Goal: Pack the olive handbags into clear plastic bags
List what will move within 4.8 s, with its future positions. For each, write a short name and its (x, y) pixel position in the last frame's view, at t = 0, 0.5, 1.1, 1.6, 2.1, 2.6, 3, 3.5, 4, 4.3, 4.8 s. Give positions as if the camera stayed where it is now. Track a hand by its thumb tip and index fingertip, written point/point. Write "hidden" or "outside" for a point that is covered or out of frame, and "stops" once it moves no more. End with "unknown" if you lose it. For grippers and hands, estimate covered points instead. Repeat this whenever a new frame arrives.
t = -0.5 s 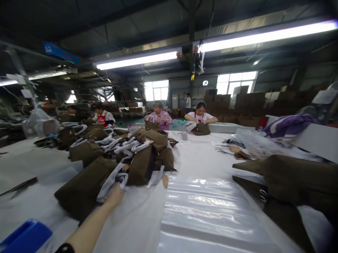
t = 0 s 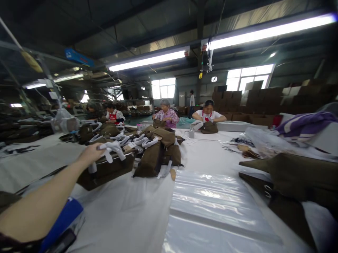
olive handbag with white-wrapped handles: (106, 170) hidden hidden hidden hidden hidden hidden hidden hidden hidden outside
left hand: (107, 150)/(107, 149) (168, 214)/(162, 191) unknown

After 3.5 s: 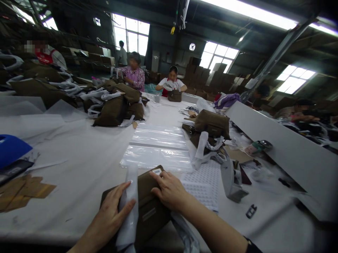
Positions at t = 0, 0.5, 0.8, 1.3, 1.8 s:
olive handbag with white-wrapped handles: (144, 205) (146, 197) (151, 199) (148, 175) (148, 176)
left hand: (131, 198)/(130, 182) (131, 185)/(123, 169) (134, 195)/(132, 178) (147, 182)/(148, 163) (139, 172)/(142, 159)
right hand: (158, 184)/(154, 170) (164, 175)/(167, 165) (169, 191)/(177, 176) (155, 178)/(156, 161) (158, 173)/(162, 159)

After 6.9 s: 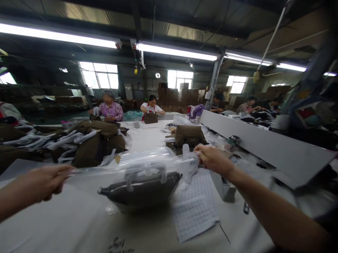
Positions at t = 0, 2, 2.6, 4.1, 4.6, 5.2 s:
olive handbag with white-wrapped handles: (143, 191) (136, 217) (134, 222) (134, 185) (137, 200) (132, 199)
clear plastic bag: (140, 181) (129, 199) (125, 208) (130, 171) (136, 213) (136, 209)
left hand: (69, 163)/(69, 165) (42, 211)/(51, 178) (66, 193)/(70, 192) (51, 157)/(57, 159) (98, 232)/(97, 247) (162, 204)/(164, 205)
right hand: (196, 157)/(194, 159) (162, 192)/(158, 185) (139, 182)/(139, 172) (170, 135)/(169, 138) (170, 196)/(170, 206) (205, 213)/(203, 204)

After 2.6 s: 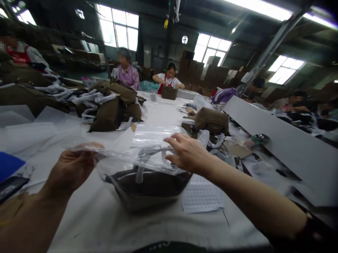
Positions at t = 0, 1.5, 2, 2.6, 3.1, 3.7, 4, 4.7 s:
olive handbag with white-wrapped handles: (148, 187) (150, 156) (148, 168) (144, 166) (144, 166) (144, 166) (144, 166) (148, 169)
clear plastic bag: (144, 176) (150, 144) (148, 179) (148, 175) (148, 175) (148, 175) (148, 175) (151, 186)
white sheet of stickers: (202, 198) (202, 198) (202, 198) (202, 198) (202, 204) (210, 200) (212, 202) (206, 188)
small white sticker: hidden hidden hidden hidden hidden (217, 186) (217, 186) (151, 149)
left hand: (96, 154)/(99, 152) (78, 110)/(84, 114) (119, 188)/(118, 198) (180, 184)/(181, 184) (211, 192)/(207, 185) (217, 190)/(217, 182) (214, 190)/(215, 181) (145, 180)/(148, 170)
right hand: (166, 161)/(166, 149) (205, 117)/(202, 120) (184, 177)/(182, 184) (214, 199)/(213, 192) (222, 197)/(223, 188) (218, 189)/(217, 188) (218, 191)/(218, 192) (152, 149)/(154, 152)

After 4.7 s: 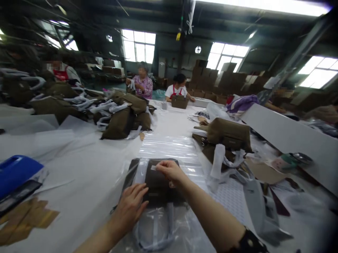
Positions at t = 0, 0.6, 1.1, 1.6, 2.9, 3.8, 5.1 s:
olive handbag with white-wrapped handles: (153, 183) (156, 181) (158, 179) (164, 176) (150, 169) (157, 178) hidden
clear plastic bag: (153, 205) (151, 192) (150, 192) (154, 178) (155, 156) (152, 207) hidden
small white sticker: (154, 167) (133, 161) (130, 162) hidden hidden hidden hidden
right hand: (154, 166)/(157, 170) (130, 164)/(137, 160) (105, 217)/(90, 212) (125, 174)/(129, 171) (217, 113)/(216, 117) outside (298, 243)/(298, 236)

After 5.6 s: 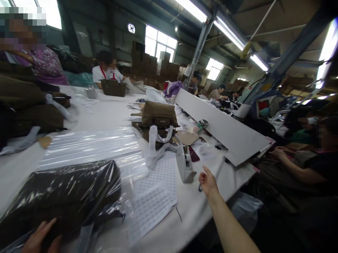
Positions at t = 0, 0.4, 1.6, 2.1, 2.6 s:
olive handbag with white-wrapped handles: hidden (62, 203) (69, 194) (68, 206) (53, 225)
clear plastic bag: hidden (62, 232) (66, 232) (62, 239) outside
piece of clear tape: (202, 170) (174, 181) hidden hidden hidden
right hand: (196, 168)/(197, 169) (173, 185)/(176, 188) (108, 246)/(101, 251) (113, 243)/(109, 239) (99, 238)/(106, 248)

